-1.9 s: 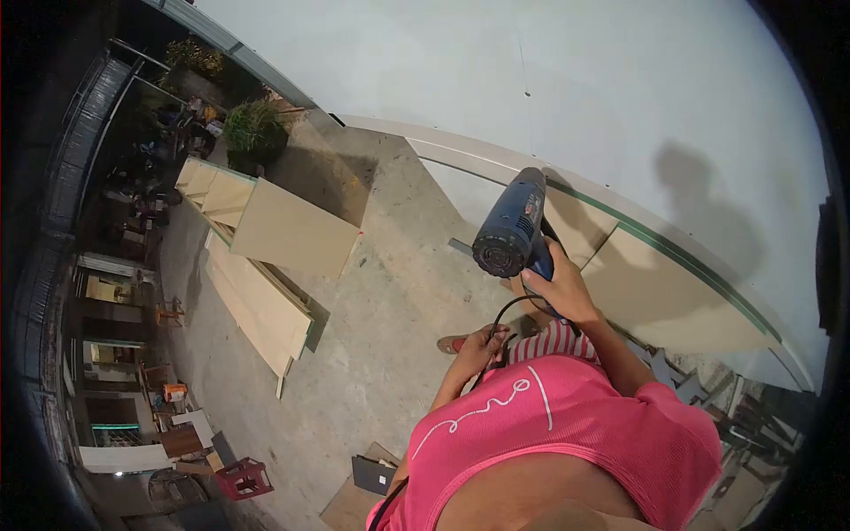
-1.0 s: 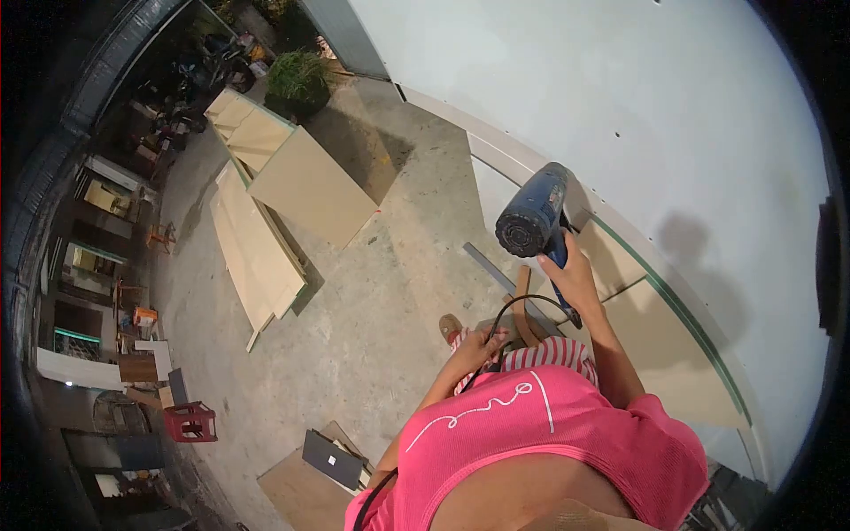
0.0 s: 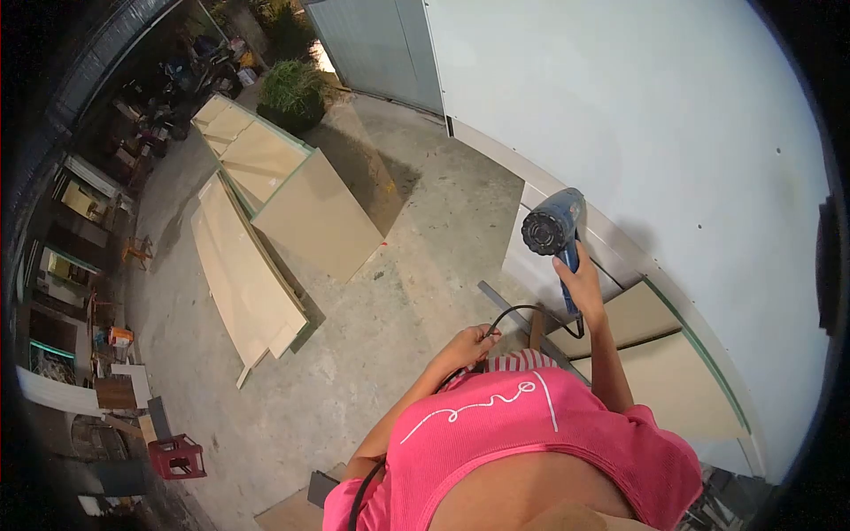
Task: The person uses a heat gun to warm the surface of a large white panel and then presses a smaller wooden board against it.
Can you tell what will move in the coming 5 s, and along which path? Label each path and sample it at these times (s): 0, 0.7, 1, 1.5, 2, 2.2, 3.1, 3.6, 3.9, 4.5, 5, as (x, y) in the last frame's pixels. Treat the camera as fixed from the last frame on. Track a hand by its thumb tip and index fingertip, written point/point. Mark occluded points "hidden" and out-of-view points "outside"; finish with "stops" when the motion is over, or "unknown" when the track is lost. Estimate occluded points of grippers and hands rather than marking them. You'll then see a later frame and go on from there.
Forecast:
blue corded heat gun: (555, 224) (496, 177) (492, 175) (547, 97) hidden hidden hidden hidden hidden hidden outside
left hand: (497, 338)/(498, 338) (466, 304)/(468, 304) (469, 289)/(469, 298) (479, 255)/(486, 255) (498, 243)/(506, 240) (495, 252)/(502, 246) (493, 261)/(499, 253) (469, 289)/(473, 277) (463, 294)/(467, 283) (449, 243)/(455, 235) (441, 215)/(446, 216)
right hand: (556, 261)/(573, 241) (503, 210)/(520, 188) (501, 206)/(517, 187) (549, 154)/(551, 133) (713, 57)/(687, 45) (709, 43)/(683, 32) (691, 30)/(667, 26) (697, 37)/(673, 30) (702, 28)/(670, 23) (697, 26)/(673, 11) outside

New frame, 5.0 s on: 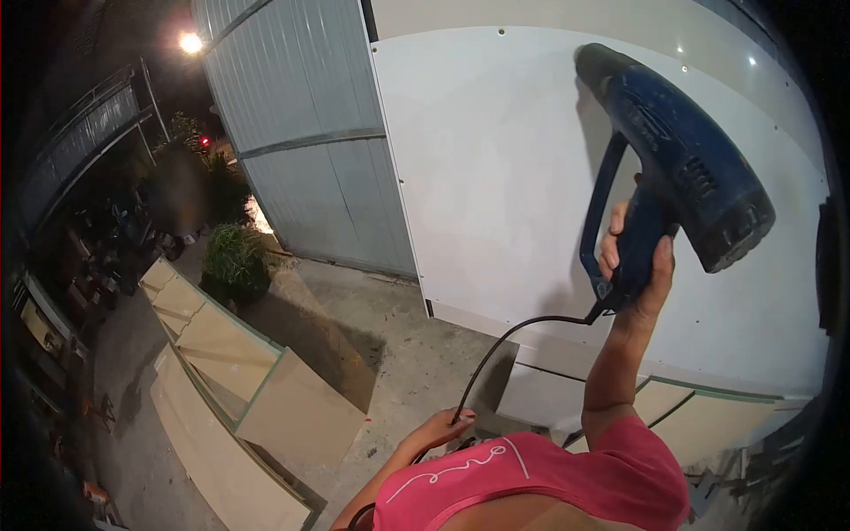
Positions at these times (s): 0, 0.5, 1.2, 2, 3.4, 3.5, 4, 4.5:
blue corded heat gun: (671, 153) (600, 114) (532, 106) (413, 105) (428, 223) (444, 237) (426, 245) (384, 307)
left hand: (473, 421)/(474, 417) (452, 404)/(455, 403) (424, 385)/(428, 385) (402, 376)/(407, 376) (391, 389)/(394, 389) (392, 392)/(395, 390) (388, 393)/(391, 391) (377, 403)/(380, 401)
right hand: (670, 229)/(640, 177) (588, 199)/(558, 162) (517, 172)/(515, 147) (391, 168)/(412, 149) (413, 264)/(422, 263) (430, 286)/(435, 278) (416, 303)/(426, 288) (386, 342)/(401, 325)

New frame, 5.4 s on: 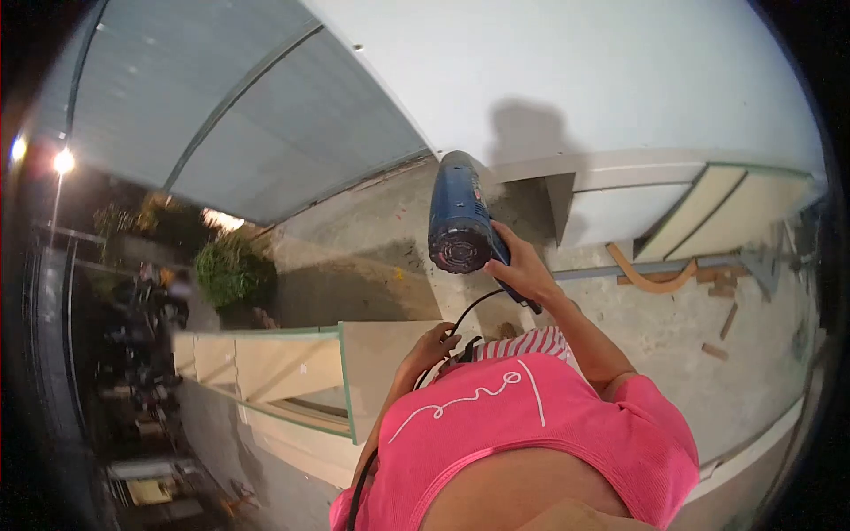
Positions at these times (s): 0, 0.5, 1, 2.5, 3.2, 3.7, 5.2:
blue corded heat gun: (461, 216) (601, 222) (601, 212) (745, 254) (808, 187) (803, 170) hidden
left hand: (459, 336)/(454, 330) (475, 323)/(472, 315) (479, 301)/(476, 294) (515, 286)/(516, 283) (645, 263)/(638, 259) (651, 258)/(643, 255) (675, 255)/(667, 248)
right hand: (487, 265)/(492, 224) (587, 267)/(571, 266) (593, 250)/(577, 241) (730, 281)/(721, 255) (804, 220)/(793, 195) (803, 205)/(790, 180) unknown

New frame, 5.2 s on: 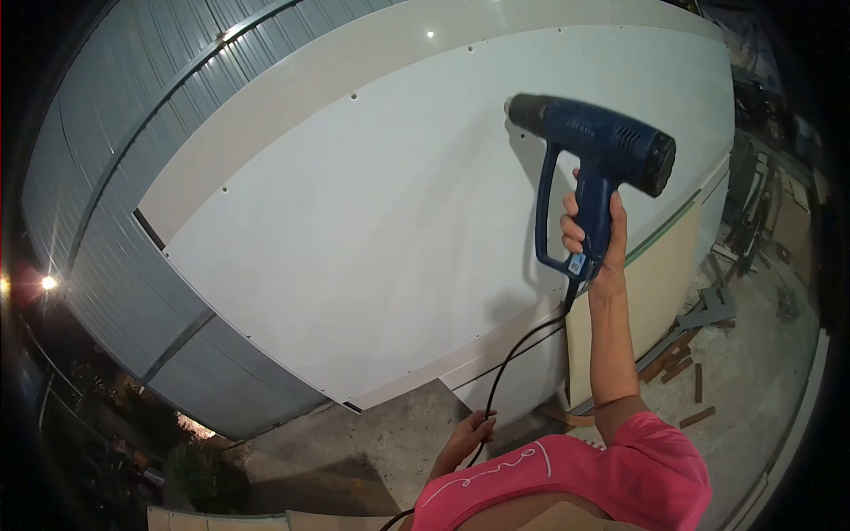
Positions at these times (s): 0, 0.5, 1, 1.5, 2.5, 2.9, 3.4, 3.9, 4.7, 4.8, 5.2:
blue corded heat gun: (595, 143) (587, 102) (603, 134) (627, 153) (621, 160) (538, 138) (403, 123) (396, 131) (204, 286) (187, 293) (184, 289)
left hand: (492, 419)/(494, 414) (491, 429)/(490, 418) (378, 486)/(396, 423) outside/(369, 497) (393, 475)/(453, 449) (509, 318)/(464, 264) (457, 290)/(415, 257) (437, 281)/(373, 252) (240, 305)/(236, 289) (215, 300)/(216, 282) (195, 309)/(207, 284)
right hand: (616, 191)/(574, 173) (616, 145)/(568, 126) (646, 199)/(592, 174) (669, 228)/(617, 190) (657, 222)/(612, 195) (581, 204)/(527, 178) (434, 177)/(406, 193) (415, 189)/(399, 213) (232, 311)/(235, 272) (229, 321)/(227, 275) (291, 380)/(289, 327)

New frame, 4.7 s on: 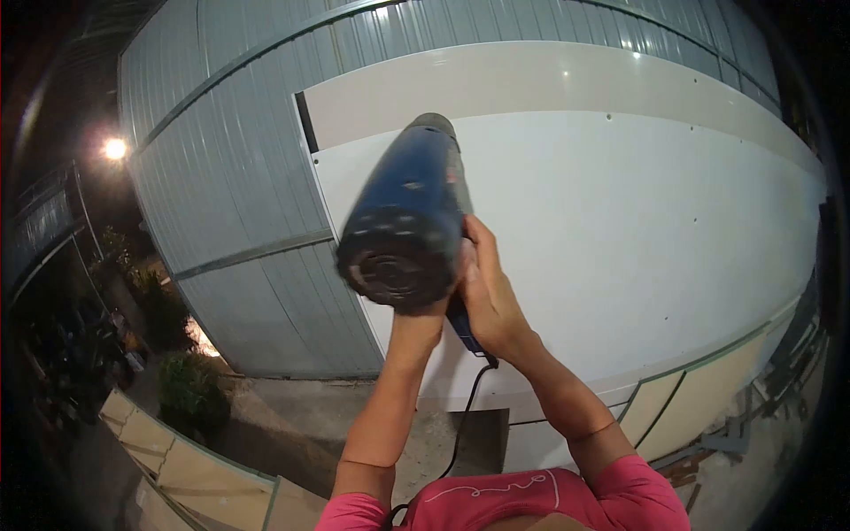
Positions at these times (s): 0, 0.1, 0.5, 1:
blue corded heat gun: (412, 212) (391, 210) (377, 203) (378, 213)
left hand: (457, 258)/(443, 237) (439, 237)/(429, 217) (409, 235)/(421, 213) (405, 252)/(420, 228)
right hand: (464, 262)/(465, 218) (454, 272)/(460, 217) (451, 366)/(486, 308) (439, 382)/(465, 332)

